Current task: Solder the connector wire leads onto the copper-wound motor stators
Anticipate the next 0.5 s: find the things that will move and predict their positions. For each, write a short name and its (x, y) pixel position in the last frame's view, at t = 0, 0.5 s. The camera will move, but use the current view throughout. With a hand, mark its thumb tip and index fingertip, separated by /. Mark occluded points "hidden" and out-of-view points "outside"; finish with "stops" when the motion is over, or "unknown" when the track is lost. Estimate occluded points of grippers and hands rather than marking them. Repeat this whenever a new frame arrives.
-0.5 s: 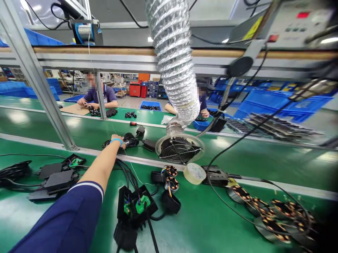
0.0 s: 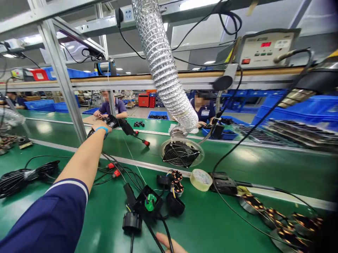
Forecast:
coiled black cable harness with red connectors: (107, 123) (56, 107)
left hand: (118, 133)/(112, 125) (55, 122)/(39, 104)

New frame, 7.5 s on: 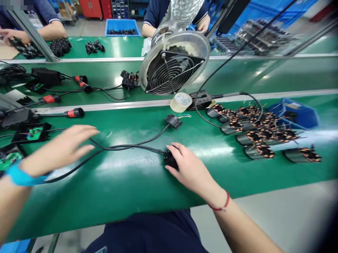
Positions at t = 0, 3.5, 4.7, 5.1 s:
small black round connector cap with cable and wire leads: (173, 122) (173, 122) (166, 134) (165, 137)
large black round connector cap with cable and colored leads: (171, 159) (179, 153) stops
small black heat-shrink sleeves: hidden (284, 104) (181, 124) (180, 126)
right hand: (170, 164)/(166, 145) (286, 101)/(282, 106) (183, 126)/(180, 128) (184, 127)/(179, 128)

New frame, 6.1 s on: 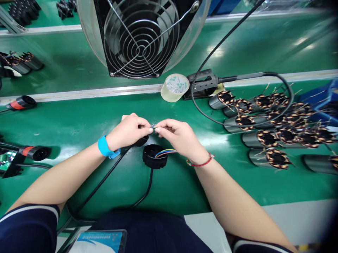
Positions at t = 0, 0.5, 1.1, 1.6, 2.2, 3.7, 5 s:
small black round connector cap with cable and wire leads: (139, 139) (139, 140) (140, 140) (141, 140) (141, 141) (136, 137) (128, 117)
small black heat-shrink sleeves: (154, 127) (156, 128) (156, 129) (157, 130) (156, 131) (144, 130) (138, 110)
left hand: (152, 129)/(149, 135) (153, 132)/(150, 136) (154, 133)/(150, 138) (154, 134)/(151, 140) (155, 135)/(151, 140) (143, 132)/(139, 136) (137, 123)/(135, 117)
right hand: (157, 129)/(155, 130) (160, 127)/(158, 126) (156, 131)/(151, 129) (161, 127)/(156, 127) (161, 129)/(154, 131) (141, 129)/(143, 132) (140, 106)/(137, 106)

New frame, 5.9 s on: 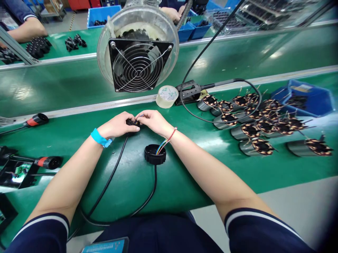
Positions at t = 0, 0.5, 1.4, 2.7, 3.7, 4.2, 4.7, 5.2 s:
small black round connector cap with cable and wire leads: (133, 124) (107, 112) stops
small black heat-shrink sleeves: (151, 120) (164, 124) hidden hidden hidden hidden hidden hidden
small black heat-shrink sleeves: hidden hidden hidden (306, 92) (172, 130) (180, 130) (172, 134) (169, 136)
left hand: (140, 129)/(136, 127) (154, 124)/(153, 123) (170, 125)/(166, 127) (158, 126)/(156, 130) (170, 133)/(166, 135) (173, 151)/(168, 154) (164, 143)/(160, 147) (163, 143)/(160, 147)
right hand: (138, 120)/(136, 119) (167, 111)/(161, 111) (178, 116)/(173, 113) (302, 84)/(305, 83) (174, 132)/(169, 131) (181, 128)/(180, 127) (174, 133)/(173, 133) (171, 135)/(171, 136)

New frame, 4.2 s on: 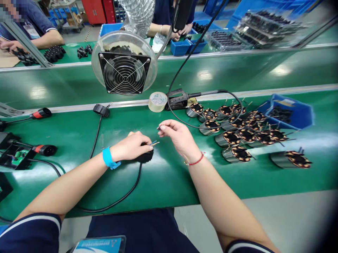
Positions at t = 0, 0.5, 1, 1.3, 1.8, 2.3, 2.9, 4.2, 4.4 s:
large black round connector cap with cable and colored leads: (144, 153) (140, 147) (140, 148) (140, 148) (140, 147) (140, 149) (140, 149) (141, 154) (140, 155)
small black heat-shrink sleeves: (159, 129) (152, 131) (150, 134) (150, 134) (150, 133) (148, 136) (147, 137) (146, 147) hidden
left hand: (153, 148)/(150, 150) (146, 140)/(143, 144) (145, 140)/(143, 144) (145, 139)/(144, 143) (145, 138)/(144, 143) (146, 140)/(143, 145) (146, 140)/(143, 145) (144, 149)/(144, 156) (144, 151)/(143, 157)
right hand: (159, 126)/(160, 126) (153, 130)/(154, 132) (151, 133)/(153, 134) (150, 133)/(151, 135) (152, 130)/(153, 132) (149, 132)/(151, 134) (149, 133)/(148, 133) (146, 147)/(147, 149) (145, 149)/(144, 152)

